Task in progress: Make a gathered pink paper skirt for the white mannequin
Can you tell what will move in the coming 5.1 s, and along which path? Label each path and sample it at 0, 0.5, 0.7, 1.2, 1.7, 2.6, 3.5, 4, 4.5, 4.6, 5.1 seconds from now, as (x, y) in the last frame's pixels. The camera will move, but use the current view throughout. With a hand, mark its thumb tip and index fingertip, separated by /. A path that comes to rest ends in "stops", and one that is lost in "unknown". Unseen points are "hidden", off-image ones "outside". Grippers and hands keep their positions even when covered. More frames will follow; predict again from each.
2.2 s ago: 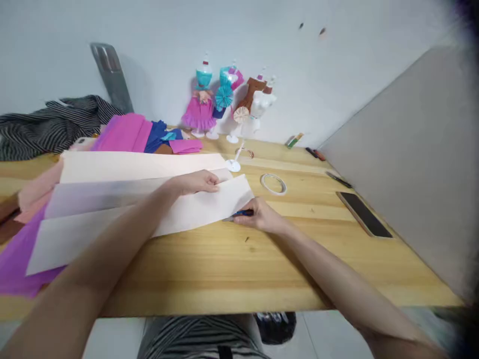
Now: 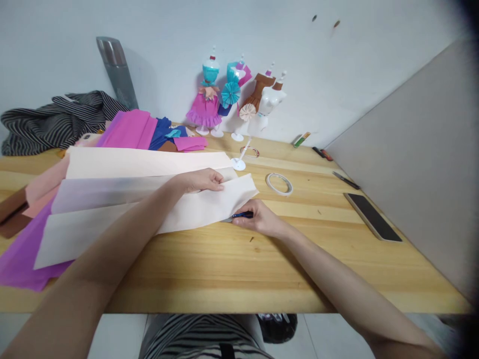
blue thread snips: (239, 215) (239, 216) (236, 216) (233, 217) (232, 218) hidden (226, 220) (225, 221) stops
right hand: (231, 222)/(231, 224) (231, 224)/(226, 221) (229, 223)/(225, 222) (226, 224)/(222, 223) (225, 225)/(220, 224) unknown

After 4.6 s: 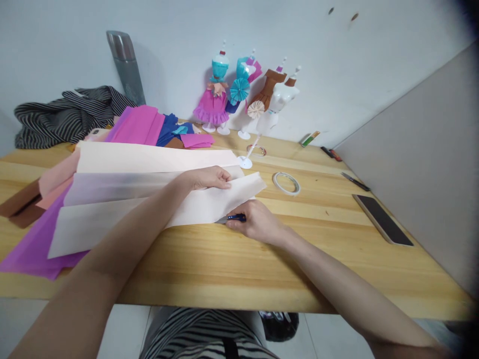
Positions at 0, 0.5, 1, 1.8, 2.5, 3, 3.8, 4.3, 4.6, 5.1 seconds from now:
blue thread snips: (232, 218) (229, 219) (231, 219) (283, 183) (277, 180) (278, 165) (249, 214) (232, 220) stops
left hand: (233, 191)/(223, 188) (232, 190)/(222, 189) (233, 190)/(224, 189) (235, 189)/(227, 189) (232, 197)/(234, 195) (221, 199)/(223, 196) stops
right hand: (229, 223)/(221, 222) (225, 224)/(218, 223) (227, 225)/(224, 227) (264, 187)/(276, 198) (258, 189)/(263, 194) (254, 179)/(263, 186) (240, 221)/(233, 209) (226, 228)/(220, 216) (222, 229)/(216, 219) (221, 228)/(215, 219)

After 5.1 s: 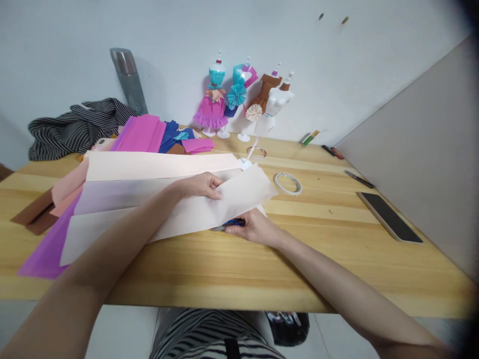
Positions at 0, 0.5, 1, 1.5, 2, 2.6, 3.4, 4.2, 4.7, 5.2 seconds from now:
blue thread snips: (231, 223) (232, 224) (232, 224) (231, 223) (231, 223) (229, 225) (223, 226) (231, 229) (262, 205) (268, 185)
left hand: (224, 201)/(225, 199) (224, 202)/(226, 200) (224, 203)/(226, 200) (224, 202)/(226, 201) (224, 203)/(226, 200) (223, 202)/(225, 200) (222, 202)/(225, 199) (222, 201)/(224, 199) (220, 201)/(222, 202) (231, 188)/(230, 185)
right hand: (224, 230)/(218, 221) (225, 230)/(217, 222) (225, 230)/(218, 225) (225, 229)/(220, 223) (223, 229)/(221, 224) (225, 231)/(218, 224) (218, 232)/(214, 229) (227, 243)/(222, 230) (257, 207)/(259, 205) (270, 189)/(266, 189)

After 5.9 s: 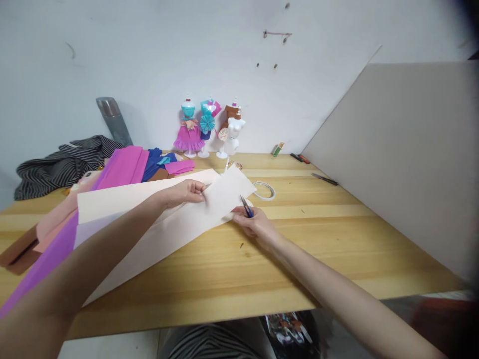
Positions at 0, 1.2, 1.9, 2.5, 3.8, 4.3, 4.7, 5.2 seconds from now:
large pale pink crepe paper sheet: (150, 214) (142, 219) (142, 223) (144, 223) (145, 208) stops
blue thread snips: (247, 207) (181, 263) (208, 205) (227, 218) (214, 216) (211, 219) stops
small pale pink paper rectangle: hidden (169, 232) (171, 237) (172, 232) (170, 216) (168, 218) (165, 220) (170, 222)
left hand: (208, 203)/(207, 201) (170, 188)/(173, 204) (170, 222)/(175, 222) (175, 199)/(178, 196) (177, 197)/(172, 201) (171, 201)/(166, 205) (167, 208)/(164, 209) (171, 206)/(174, 201)
right hand: (230, 217)/(231, 214) (187, 266)/(173, 249) (210, 209)/(214, 216) (219, 224)/(219, 223) (215, 220)/(215, 220) (212, 224)/(212, 224) (210, 225)/(208, 217) (211, 224)/(211, 218)

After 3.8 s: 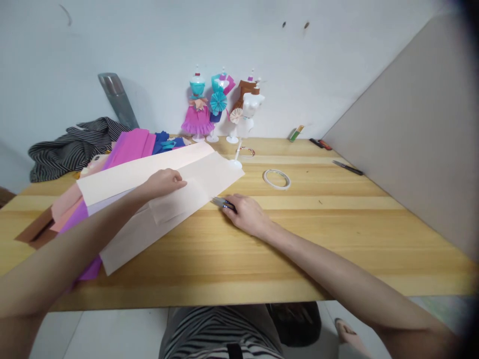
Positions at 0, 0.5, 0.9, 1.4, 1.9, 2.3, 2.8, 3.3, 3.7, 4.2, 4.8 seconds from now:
blue thread snips: (224, 203) (221, 206) (218, 207) (219, 207) (222, 209) (222, 208) (223, 208) (219, 208) (215, 206) stops
small pale pink paper rectangle: (178, 201) (176, 203) (173, 206) (178, 207) (161, 213) stops
left hand: (185, 182)/(179, 187) (179, 187)/(174, 191) (175, 193)/(172, 194) (179, 192)/(181, 186) (199, 222)/(202, 199) (202, 210)/(204, 191) (203, 211)/(206, 192) (195, 194)/(192, 180) (198, 201)/(186, 184) (206, 210)/(189, 189) (211, 221)/(196, 196)
right hand: (224, 207)/(224, 207) (221, 211)/(222, 211) (219, 212)/(217, 204) (220, 211)/(220, 205) (222, 212)/(223, 206) (223, 212)/(223, 206) (224, 211)/(223, 205) (220, 212)/(219, 205) (215, 210)/(216, 204) stops

